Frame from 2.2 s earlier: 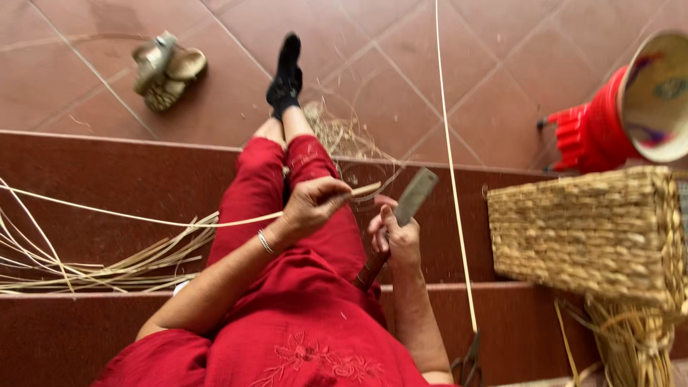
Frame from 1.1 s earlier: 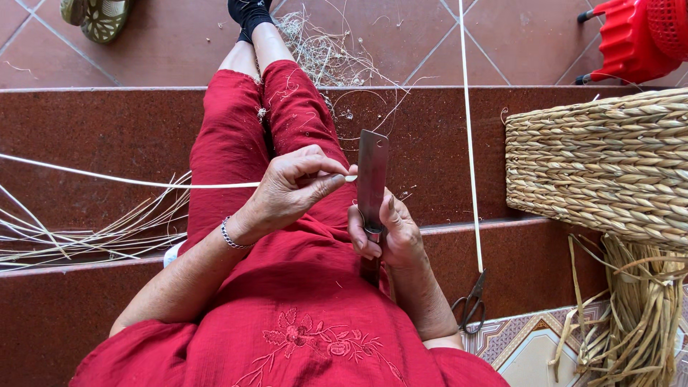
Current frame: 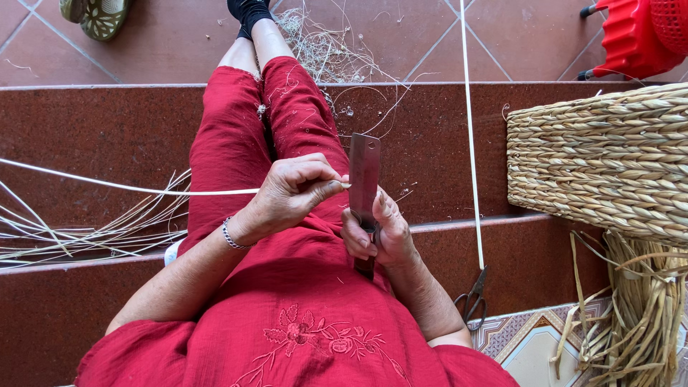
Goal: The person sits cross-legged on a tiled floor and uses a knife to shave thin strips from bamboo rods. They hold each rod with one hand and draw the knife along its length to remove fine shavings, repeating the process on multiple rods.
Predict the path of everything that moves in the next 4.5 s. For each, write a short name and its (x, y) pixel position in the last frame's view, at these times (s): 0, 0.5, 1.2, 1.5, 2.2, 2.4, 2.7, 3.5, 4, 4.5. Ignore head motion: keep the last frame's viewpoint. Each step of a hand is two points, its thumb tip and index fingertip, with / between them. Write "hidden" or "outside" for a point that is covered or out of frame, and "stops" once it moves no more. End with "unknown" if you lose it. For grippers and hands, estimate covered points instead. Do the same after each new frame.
long thin bamboo strip: (177, 192) (181, 186) (188, 197) (193, 203) (207, 187) (209, 195) (215, 195) (239, 193) (310, 186) (334, 191)
left hand: (342, 188)/(342, 184) (336, 191)/(340, 186) (336, 190)/(336, 190) (345, 188)/(344, 189) (329, 191)/(332, 192) (334, 193)/(337, 192) (336, 192)/(338, 190) (335, 196)/(337, 195) (303, 192)/(306, 190) (325, 192)/(325, 188)
right hand: (384, 195)/(347, 180) (392, 197)/(352, 173) (385, 191)/(343, 184) (385, 191)/(338, 191) (386, 193)/(339, 184) (387, 196)/(341, 183) (381, 195)/(345, 183) (376, 200)/(340, 193) (394, 194)/(343, 179) (372, 199)/(337, 194)

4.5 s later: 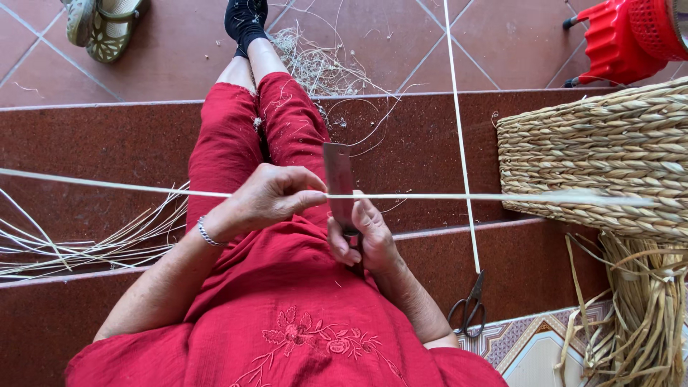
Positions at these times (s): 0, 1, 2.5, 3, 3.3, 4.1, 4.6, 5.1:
flat-bladed knife with dark handle: (343, 206) (361, 203) (339, 206) (336, 206) (332, 206) (329, 203) (359, 195) (322, 203)
long thin bamboo strip: (328, 196) (324, 188) (324, 194) (318, 196) (323, 195) (320, 191) (321, 181) (314, 193)
left hand: (318, 196)/(319, 193) (285, 185)/(282, 185) (307, 194)/(305, 191) (297, 199)/(294, 199) (306, 196)/(302, 194) (309, 194)/(307, 192) (263, 193)/(267, 189) (302, 200)/(302, 198)
right hand: (364, 201)/(330, 199) (379, 196)/(338, 178) (356, 196)/(318, 188) (353, 199)/(311, 185) (350, 197)/(312, 189) (345, 194)/(309, 189) (377, 178)/(334, 169) (337, 193)/(301, 190)

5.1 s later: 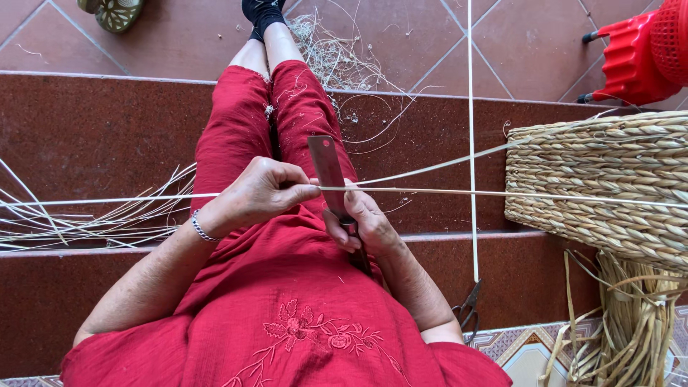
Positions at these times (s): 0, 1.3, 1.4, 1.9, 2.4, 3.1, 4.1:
flat-bladed knife with dark handle: (337, 200) (356, 186) (345, 189) (361, 185) (315, 195) (302, 191) (261, 190)
long thin bamboo strip: (328, 188) (324, 170) (319, 175) (324, 167) (340, 178) (329, 168) (293, 156)
left hand: (315, 194)/(314, 192) (264, 174)/(264, 171) (278, 178)/(279, 175) (252, 176)/(250, 175) (289, 183)/(290, 179) (249, 187)/(248, 184) (216, 178)/(186, 158)
right hand: (354, 191)/(315, 184) (376, 170)/(333, 159) (363, 175)/(321, 165) (377, 167)/(336, 159) (328, 183)/(291, 177) (312, 173)/(274, 171) (264, 170)/(239, 176)

